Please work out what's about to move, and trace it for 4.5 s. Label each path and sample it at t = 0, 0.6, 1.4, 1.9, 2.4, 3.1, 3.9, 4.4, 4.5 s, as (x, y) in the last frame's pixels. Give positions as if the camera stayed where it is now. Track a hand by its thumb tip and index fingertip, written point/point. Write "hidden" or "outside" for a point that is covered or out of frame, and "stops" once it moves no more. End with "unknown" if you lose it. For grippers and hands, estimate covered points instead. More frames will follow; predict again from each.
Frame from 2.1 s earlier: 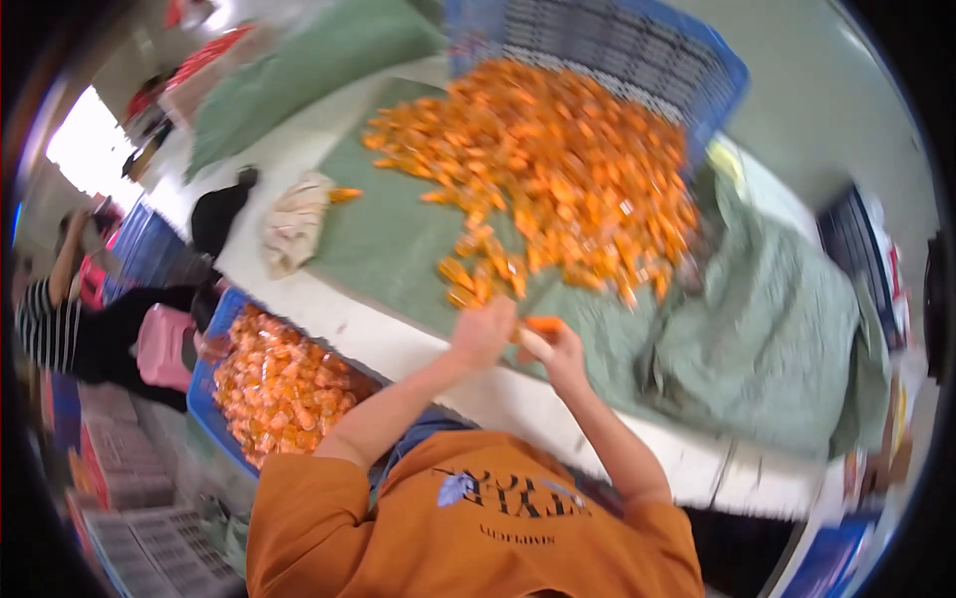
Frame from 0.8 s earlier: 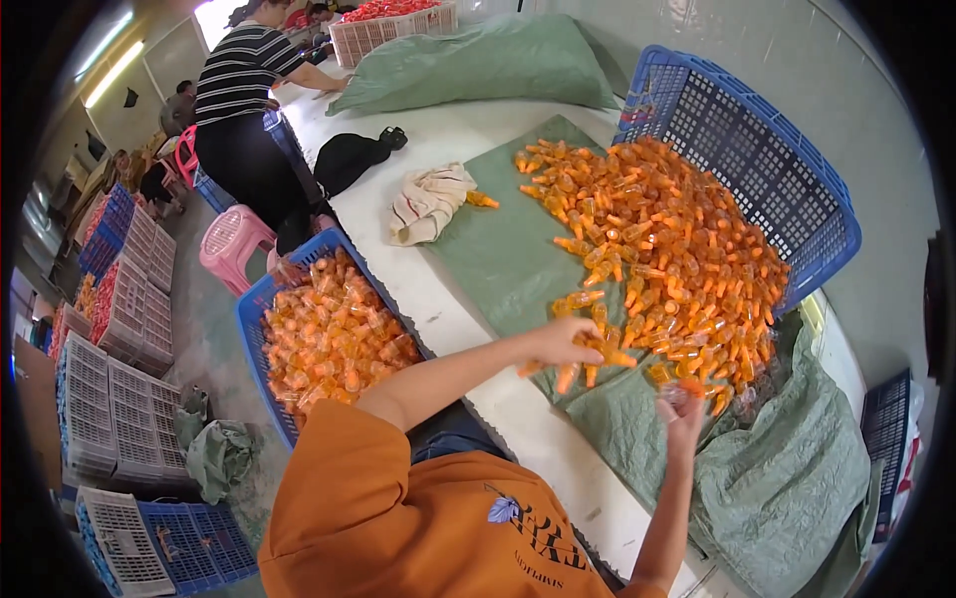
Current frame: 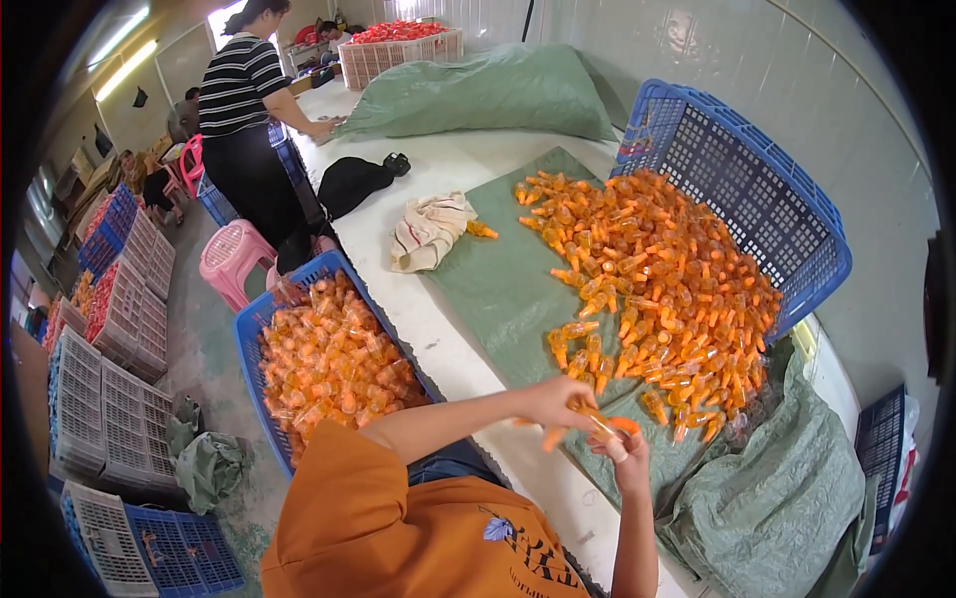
small orange bottle: hidden hidden (598, 402) (595, 426) (605, 419) (611, 411) (538, 363) (560, 382) (560, 392)
small orange bottle: hidden hidden hidden (593, 329) (593, 329) (593, 329) (582, 326) (605, 372) (612, 381)
left hand: (586, 424)/(588, 408) (409, 328)/(402, 309) (604, 377)/(599, 390) (604, 401)/(591, 404) (611, 397)/(602, 401) (622, 381)/(606, 395) (574, 344)/(569, 336) (605, 356)/(597, 360) (612, 364)/(603, 370)
right hand: (610, 442)/(616, 421) (658, 432)/(674, 419) (616, 426)/(627, 408) (603, 430)/(594, 424) (620, 420)/(606, 418) (600, 419)/(620, 405) (677, 372)/(686, 369) (622, 426)/(636, 415) (625, 417)/(642, 406)

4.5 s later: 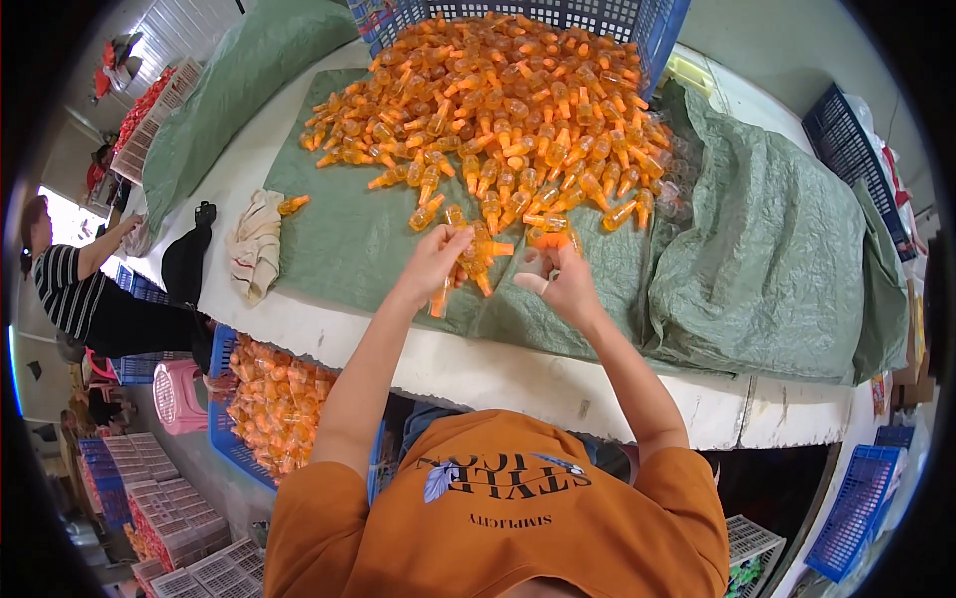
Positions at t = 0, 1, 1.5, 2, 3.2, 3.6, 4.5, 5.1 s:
small orange bottle: (482, 247) (509, 281) hidden hidden hidden hidden hidden hidden
bunch of clear plastic caps: hidden hidden hidden hidden (699, 201) (648, 208) (590, 266) (590, 266)
small orange bottle: hidden hidden hidden hidden hidden hidden (518, 293) (503, 308)
left hand: (467, 231)/(467, 241) (505, 259)/(494, 259) (507, 263)/(503, 275) (244, 371)/(240, 373) (591, 252)/(593, 223) (553, 271)/(547, 249) (504, 305)/(499, 281) (501, 285)/(503, 302)
right hand: (523, 271)/(534, 247) (514, 264)/(513, 265) (516, 301)/(525, 276) (678, 163)/(695, 163) (723, 170)/(732, 163) (660, 187)/(665, 177) (561, 345)/(547, 318) (528, 327)/(529, 301)

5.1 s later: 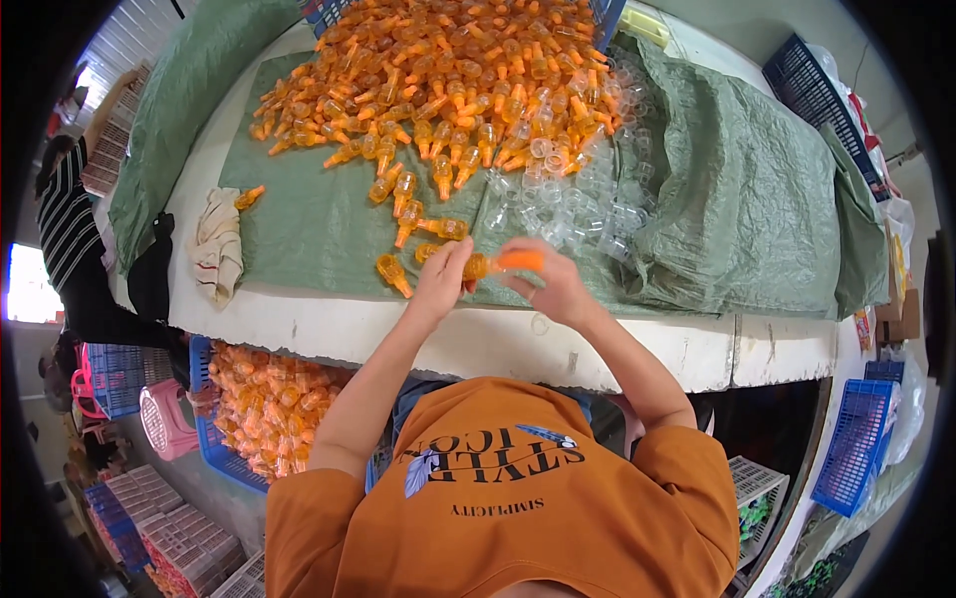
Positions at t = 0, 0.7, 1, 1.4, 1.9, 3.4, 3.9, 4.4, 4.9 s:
small orange bottle: (476, 268) (414, 280) (422, 284) (432, 290) hidden (449, 302) hidden hidden hidden
small orange bottle: (429, 253) (429, 253) (447, 237) (458, 243) (487, 274) (472, 286) hidden hidden hidden
small orange bottle: (444, 229) (444, 229) (444, 229) (444, 229) (444, 229) (477, 238) (264, 350) hidden hidden
small orange bottle: (393, 274) (393, 274) (393, 274) (393, 274) (393, 274) (393, 274) (393, 274) (412, 267) (461, 275)
left hand: (471, 244)/(475, 262) (411, 229)/(406, 225) (441, 249)/(431, 230) (459, 220)/(464, 243) (492, 247)/(470, 248) (471, 234)/(464, 234) (267, 347)/(255, 342) (415, 272)/(422, 257) (455, 233)/(472, 272)
right hand: (505, 284)/(503, 256) (460, 283)/(455, 256) (505, 223)/(491, 199) (480, 261)/(478, 230) (493, 246)/(488, 256) (496, 258)/(503, 236) (529, 255)/(534, 226) (542, 233)/(539, 204) (492, 272)/(482, 256)

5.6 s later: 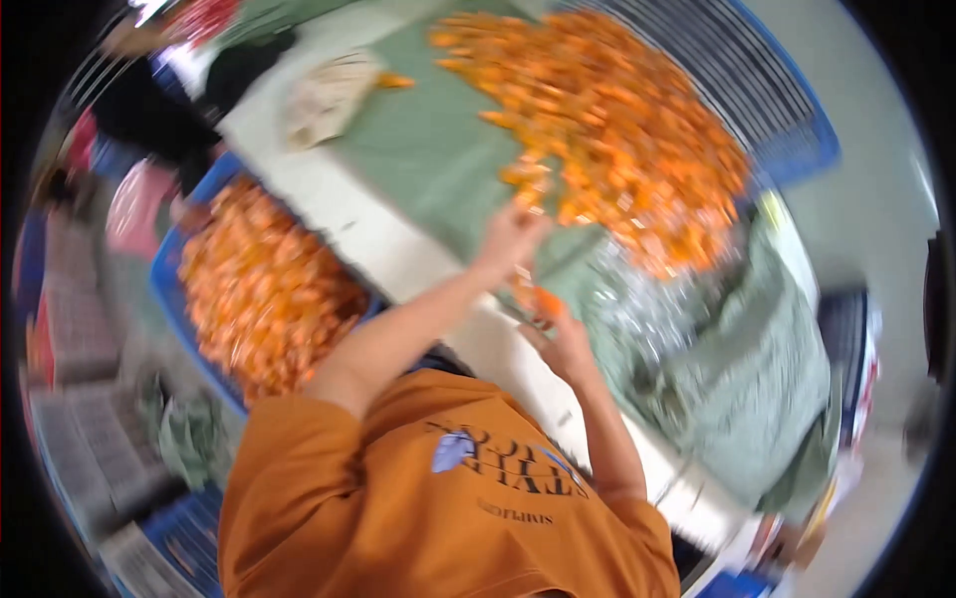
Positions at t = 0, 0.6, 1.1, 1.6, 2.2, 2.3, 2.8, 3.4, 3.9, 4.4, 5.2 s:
small orange bottle: (521, 284) (528, 294) (534, 302) (541, 278) (525, 231) (523, 224) (503, 285) (415, 315) hidden hidden hidden
small orange bottle: hidden (565, 230) (579, 276) (580, 268) (552, 268) (547, 268) (522, 268) (442, 299) hidden hidden hidden
small orange bottle: hidden (549, 193) (549, 193) (549, 193) (538, 169) (537, 165) (572, 249) (465, 256) hidden hidden hidden
left hand: (547, 219)/(538, 222) (572, 247)/(558, 229) (595, 243)/(571, 259) (603, 246)/(582, 238) (549, 195)/(540, 183) (545, 205)/(537, 190) (556, 232)/(552, 243) (451, 254)/(439, 251) (307, 278)/(277, 250) (273, 227)/(244, 221) (293, 237)/(280, 222)
right hand: (532, 323)/(546, 302) (614, 321)/(612, 307) (577, 294)/(593, 281) (589, 269)/(585, 269) (597, 261)/(615, 245) (596, 264)/(613, 244) (583, 278)/(593, 261) (542, 278)/(545, 258) (561, 309)/(557, 290) (579, 317)/(575, 304) (596, 281)/(590, 272)

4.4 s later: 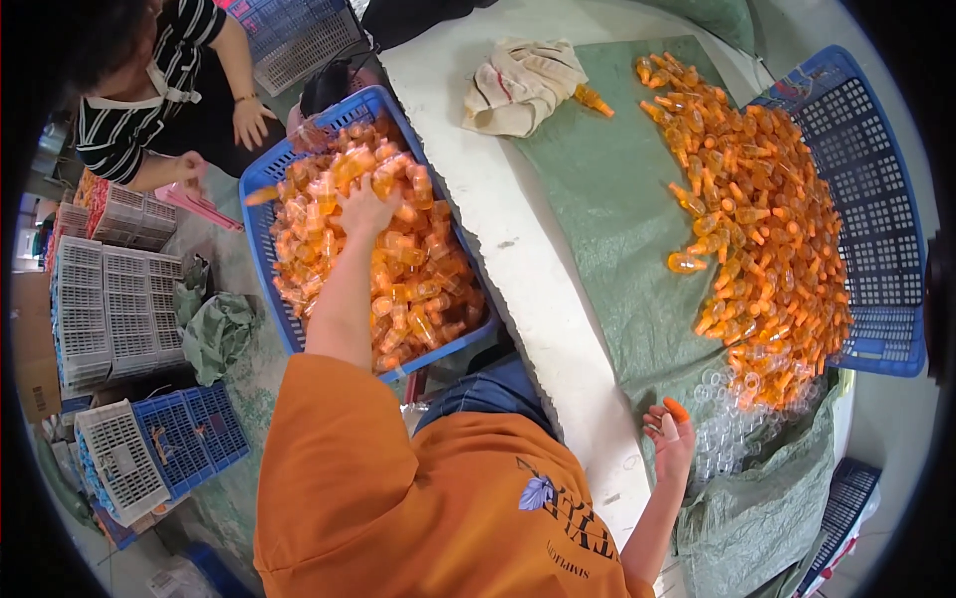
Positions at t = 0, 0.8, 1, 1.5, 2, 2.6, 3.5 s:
small orange bottle: (689, 263) (689, 263) (689, 263) (689, 263) (689, 263) (673, 275) (644, 295)
left hand: (400, 194)/(367, 173) (418, 213)/(409, 192) (387, 192)/(381, 180) (414, 297)/(400, 259) (372, 304)/(368, 277) (713, 292)/(721, 248) (670, 354)/(681, 353)
right hand: (666, 417)/(666, 402) (695, 393)/(692, 379) (698, 421)/(695, 407) (703, 417)/(700, 401) (697, 444)/(697, 430) (727, 335)/(754, 328) (664, 439)/(677, 424)

